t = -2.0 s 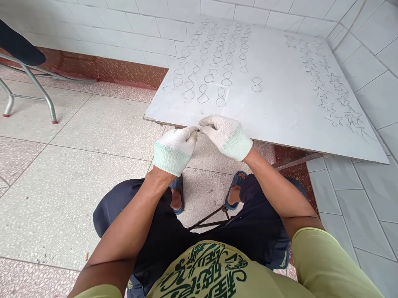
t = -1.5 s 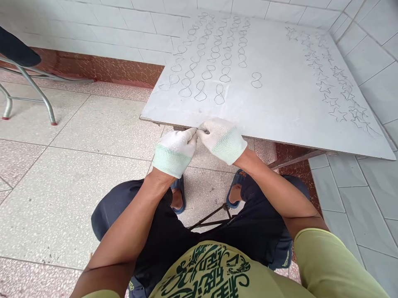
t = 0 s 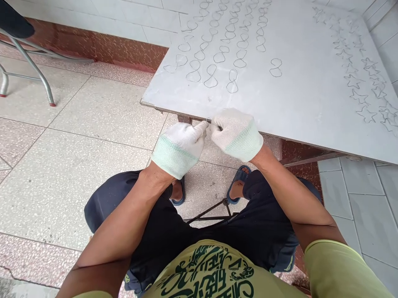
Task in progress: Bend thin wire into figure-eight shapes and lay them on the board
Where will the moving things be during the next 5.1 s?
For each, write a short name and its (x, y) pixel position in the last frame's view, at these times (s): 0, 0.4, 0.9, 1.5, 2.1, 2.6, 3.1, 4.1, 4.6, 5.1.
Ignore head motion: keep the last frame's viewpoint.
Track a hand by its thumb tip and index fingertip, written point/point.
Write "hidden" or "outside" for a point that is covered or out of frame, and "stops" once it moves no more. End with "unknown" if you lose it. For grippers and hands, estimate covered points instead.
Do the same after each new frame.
thin metal wire: (210, 123) (210, 123) (209, 115) (209, 116) (208, 115) (208, 110) (214, 123) (213, 121) (212, 134) (212, 132)
left hand: (198, 130)/(205, 124) (200, 131)/(207, 130) (195, 125)/(204, 124) (199, 123)/(203, 128) (201, 124)/(205, 123) (199, 122)/(205, 124) (210, 128)/(214, 127) (210, 134)/(210, 128) (200, 139)/(205, 146) (123, 74)/(144, 86)
right hand: (210, 123)/(214, 135) (212, 126)/(217, 136) (221, 118)/(213, 107) (214, 113)/(217, 126) (209, 115)/(210, 125) (219, 97)/(221, 119) (211, 118)/(217, 128) (204, 118)/(220, 132) (207, 132)/(219, 141) (210, 131)/(220, 143)

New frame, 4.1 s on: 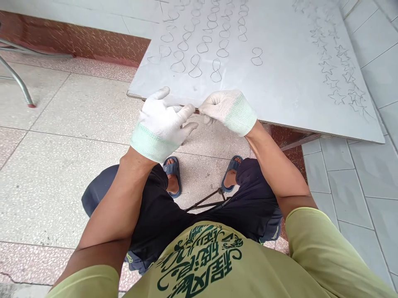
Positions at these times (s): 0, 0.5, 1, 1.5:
thin metal wire: (197, 108) (198, 121) (196, 118) (194, 124)
left hand: (195, 121)/(195, 116) (187, 127)/(193, 134) (103, 60)/(125, 74) (161, 102)/(169, 95)
right hand: (188, 105)/(203, 117) (192, 119)/(204, 127) (195, 118)/(205, 128) (194, 125)/(202, 135)

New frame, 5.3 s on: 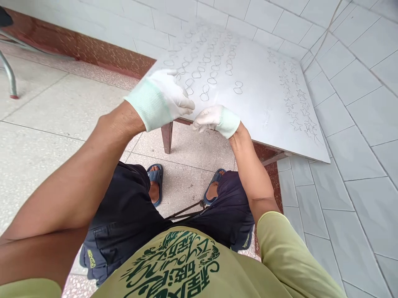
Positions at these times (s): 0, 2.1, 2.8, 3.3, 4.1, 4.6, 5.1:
thin metal wire: (192, 125) (186, 124) (181, 123) (191, 132) (183, 123) stops

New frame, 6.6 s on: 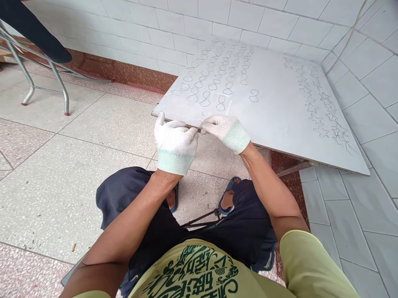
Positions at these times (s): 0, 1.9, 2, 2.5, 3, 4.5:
thin metal wire: (200, 129) (200, 132) (201, 130) (202, 132) (206, 130) (203, 138)
right hand: (201, 125)/(202, 132) (199, 132)/(208, 139) (201, 130)/(210, 137) (202, 131)/(208, 137) (206, 128)/(211, 136) (203, 138)/(208, 145)

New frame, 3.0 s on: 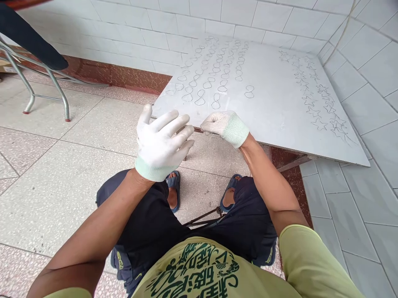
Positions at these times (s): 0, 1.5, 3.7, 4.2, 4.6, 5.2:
thin metal wire: (200, 129) (197, 137) (191, 137) (195, 140) (196, 141) (192, 139)
left hand: (190, 140)/(192, 132) (188, 129)/(184, 137) unknown
right hand: (200, 127)/(205, 134) (197, 137)/(203, 143) (191, 139)/(196, 147) (197, 140)/(202, 145) (196, 140)/(202, 146) (192, 138)/(200, 145)

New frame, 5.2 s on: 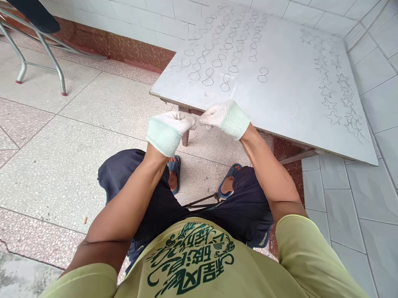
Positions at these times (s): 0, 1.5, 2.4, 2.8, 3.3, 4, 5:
thin metal wire: (197, 121) (197, 123) (199, 130) (199, 123) (199, 124) (196, 119) (198, 122)
left hand: (193, 121)/(194, 128) (196, 130)/(196, 141) (194, 133)/(192, 143) (194, 128)/(191, 136) (196, 129)/(195, 140) (189, 121)/(188, 137) (192, 128)/(193, 121)
right hand: (197, 120)/(205, 129) (195, 119)/(199, 124) (199, 125)/(206, 132) (200, 118)/(207, 128) (197, 122)/(207, 133) (197, 114)/(201, 122) (202, 121)/(205, 128)

